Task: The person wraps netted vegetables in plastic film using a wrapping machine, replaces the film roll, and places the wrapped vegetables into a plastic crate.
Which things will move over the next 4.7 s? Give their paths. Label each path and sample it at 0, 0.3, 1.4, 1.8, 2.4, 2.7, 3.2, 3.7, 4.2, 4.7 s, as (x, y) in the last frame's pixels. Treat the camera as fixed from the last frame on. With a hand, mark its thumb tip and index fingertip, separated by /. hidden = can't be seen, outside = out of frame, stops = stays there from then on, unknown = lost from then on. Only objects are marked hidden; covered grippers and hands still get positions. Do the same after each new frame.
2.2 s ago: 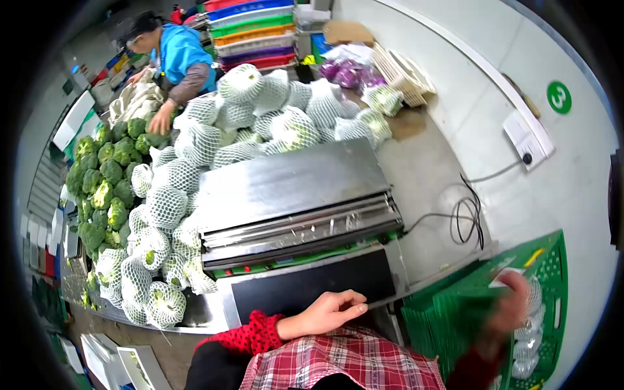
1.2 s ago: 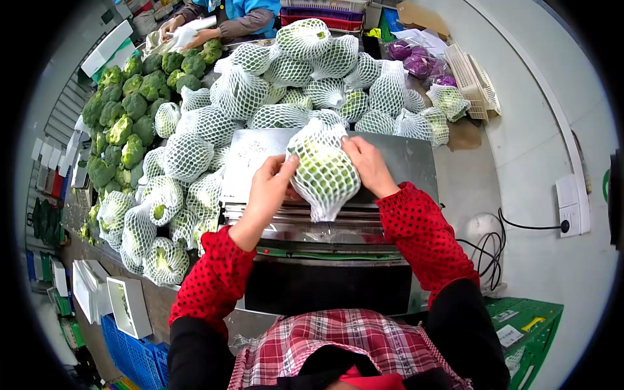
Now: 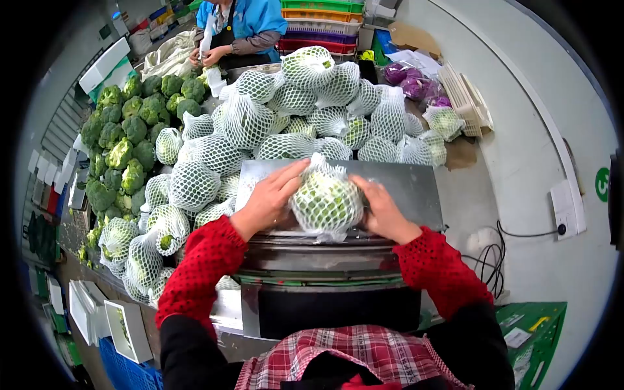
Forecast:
broccoli in white foam net: (327, 200) (340, 290) outside outside outside outside hidden hidden hidden hidden
broccoli in white foam net: (388, 114) (388, 114) (388, 114) (388, 114) (388, 114) (388, 114) (388, 114) (383, 102) (335, 201) (350, 207)
left hand: (294, 200)/(306, 175) (310, 311)/(313, 271) (348, 368)/(346, 335) outside/(436, 389) outside/(513, 378) (441, 376)/(460, 355) (308, 275)/(300, 256) (336, 181)/(327, 167) (328, 215)/(307, 181) (284, 254)/(275, 259)
right hand: (362, 204)/(354, 177) (384, 293)/(374, 262) (302, 350)/(299, 344) outside outside outside (411, 143)/(421, 135) (384, 126)/(402, 93) (365, 205)/(368, 191) (401, 251)/(407, 258)

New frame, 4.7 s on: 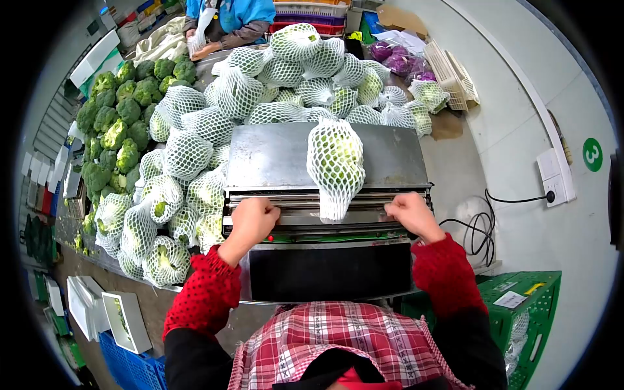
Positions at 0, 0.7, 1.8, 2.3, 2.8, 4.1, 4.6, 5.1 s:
broccoli in white foam net: (335, 164) (315, 233) (330, 273) (330, 273) (330, 273) (324, 279) stops
steel wrapping machine lid: (327, 156) (327, 156) (329, 157) (323, 93) (323, 93) (323, 93) (321, 92) (316, 156)
left hand: (273, 209)/(265, 215) (319, 256)/(289, 223) (231, 190)/(217, 199) (276, 155)/(264, 146) (272, 148)/(273, 153) (226, 342)/(222, 341) (216, 313)/(217, 313) (199, 238)/(195, 233)
right hand: (387, 205)/(393, 214) (344, 245)/(348, 208) (423, 186)/(436, 191) (390, 137)/(395, 135) (396, 151)/(392, 156) (304, 281)/(295, 242) (355, 73)/(366, 55) (372, 194)/(373, 184)

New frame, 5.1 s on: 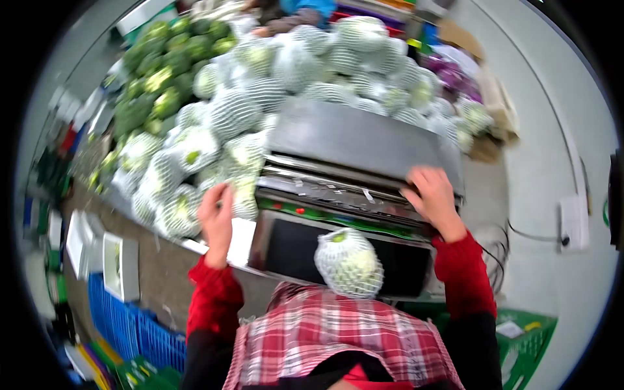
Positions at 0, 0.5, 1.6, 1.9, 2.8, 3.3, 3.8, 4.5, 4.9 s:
broccoli in white foam net: (349, 263) (349, 263) (375, 140) (380, 149) (391, 148) (389, 166) (356, 247) (314, 299) (325, 333)
left hand: (229, 191)/(225, 186) (265, 150)/(265, 153) (367, 125)/(353, 148) (321, 164)/(299, 165) (365, 120)/(392, 110) (354, 167)/(375, 141) (311, 254)/(323, 245) (292, 287)/(289, 293) (369, 290)/(365, 273)
right hand: (411, 188)/(415, 178) (381, 191)/(385, 174) (401, 123)/(404, 133) (438, 190)/(440, 196) (430, 141)/(423, 138) (415, 180)/(419, 141) (396, 254)/(385, 252) (357, 305)/(355, 305) (341, 337)/(333, 318)

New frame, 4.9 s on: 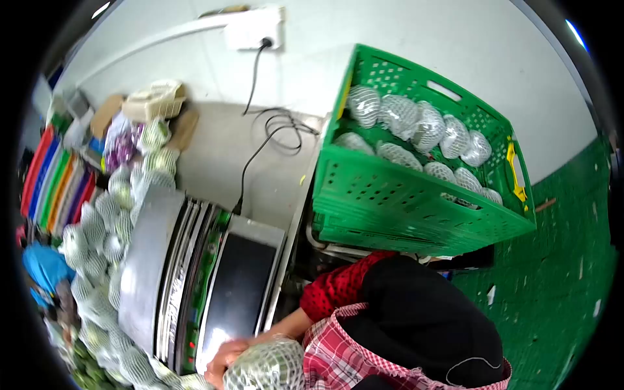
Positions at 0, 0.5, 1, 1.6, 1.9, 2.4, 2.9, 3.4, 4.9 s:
broccoli in white foam net: (265, 367) (445, 121) (377, 118) hidden hidden hidden hidden hidden hidden
broccoli in white foam net: (136, 365) (136, 365) (136, 365) (136, 365) (136, 365) (136, 363) (111, 314) (127, 295) (145, 282)
left hand: (223, 328)/(215, 323) (366, 189)/(353, 146) (387, 169)/(356, 161) (350, 212)/(327, 203) (138, 355)/(136, 361) (133, 371)/(137, 378) (129, 334)/(127, 337) (151, 311)/(144, 308) (163, 333)/(169, 347)
right hand: (250, 367)/(235, 367) (455, 132)/(434, 84) (373, 93)/(363, 103) (381, 70)/(377, 68) (198, 154)/(191, 140) (124, 361)/(126, 347) (105, 313)/(99, 290) (142, 293)/(136, 289) (183, 245)/(195, 232)

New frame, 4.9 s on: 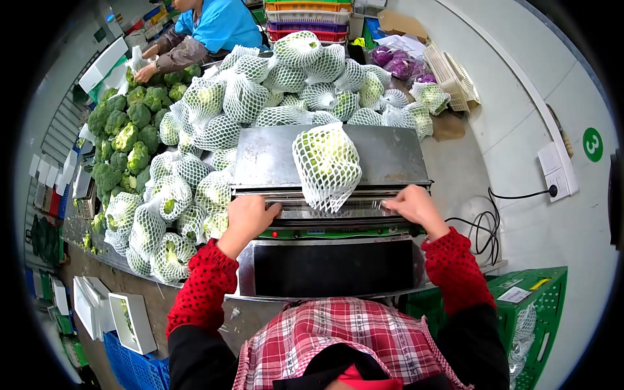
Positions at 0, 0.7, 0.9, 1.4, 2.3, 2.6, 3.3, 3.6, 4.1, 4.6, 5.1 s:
broccoli in white foam net: (327, 166) (324, 158) (321, 156) (330, 272) (316, 305) (302, 350) (546, 353) (508, 344) hidden hidden hidden
left hand: (276, 203)/(258, 212) (288, 142)/(302, 126) (286, 151)/(304, 131) (306, 278)/(305, 255) (300, 303)/(297, 302) (330, 310)/(325, 296) (517, 357)/(522, 341) (493, 369)/(496, 351) (507, 361)/(511, 353) (351, 232)/(344, 226) (244, 104)/(232, 105)
right hand: (387, 202)/(402, 208) (363, 136)/(356, 132) (359, 156)/(347, 137) (369, 267)/(360, 244) (335, 308)/(333, 307) (325, 321)/(315, 308) (556, 368)/(562, 355) (530, 345)/(530, 338) (524, 328)/(524, 323) (536, 322)/(540, 307) (297, 62)/(307, 58)

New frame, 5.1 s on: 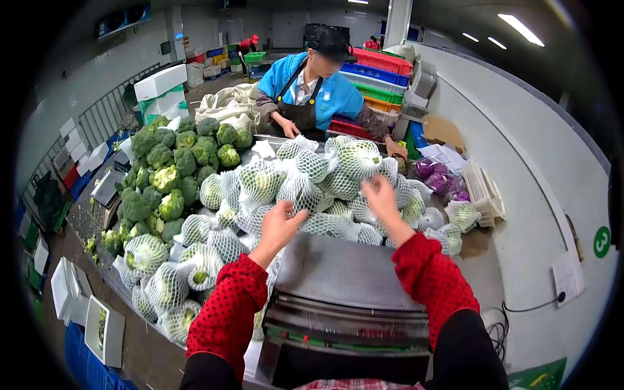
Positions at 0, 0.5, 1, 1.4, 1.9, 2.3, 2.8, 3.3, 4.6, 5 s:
broccoli in white foam net: (359, 159) (378, 183) (381, 287) (381, 287) (369, 278) (373, 288) (357, 368) outside hidden hidden
left hand: (306, 212)/(292, 207) (365, 185)/(355, 173) (324, 299)/(309, 292) (298, 336)/(290, 349) (337, 264)/(350, 255) (341, 285)/(366, 265) (314, 359)/(328, 364) (274, 385)/outside unknown
right hand: (365, 183)/(372, 178) (385, 197)/(394, 189) (426, 312)/(431, 310) (432, 346)/(431, 357) (403, 276)/(399, 264) (402, 298)/(403, 270) (396, 373)/(384, 380) outside unknown

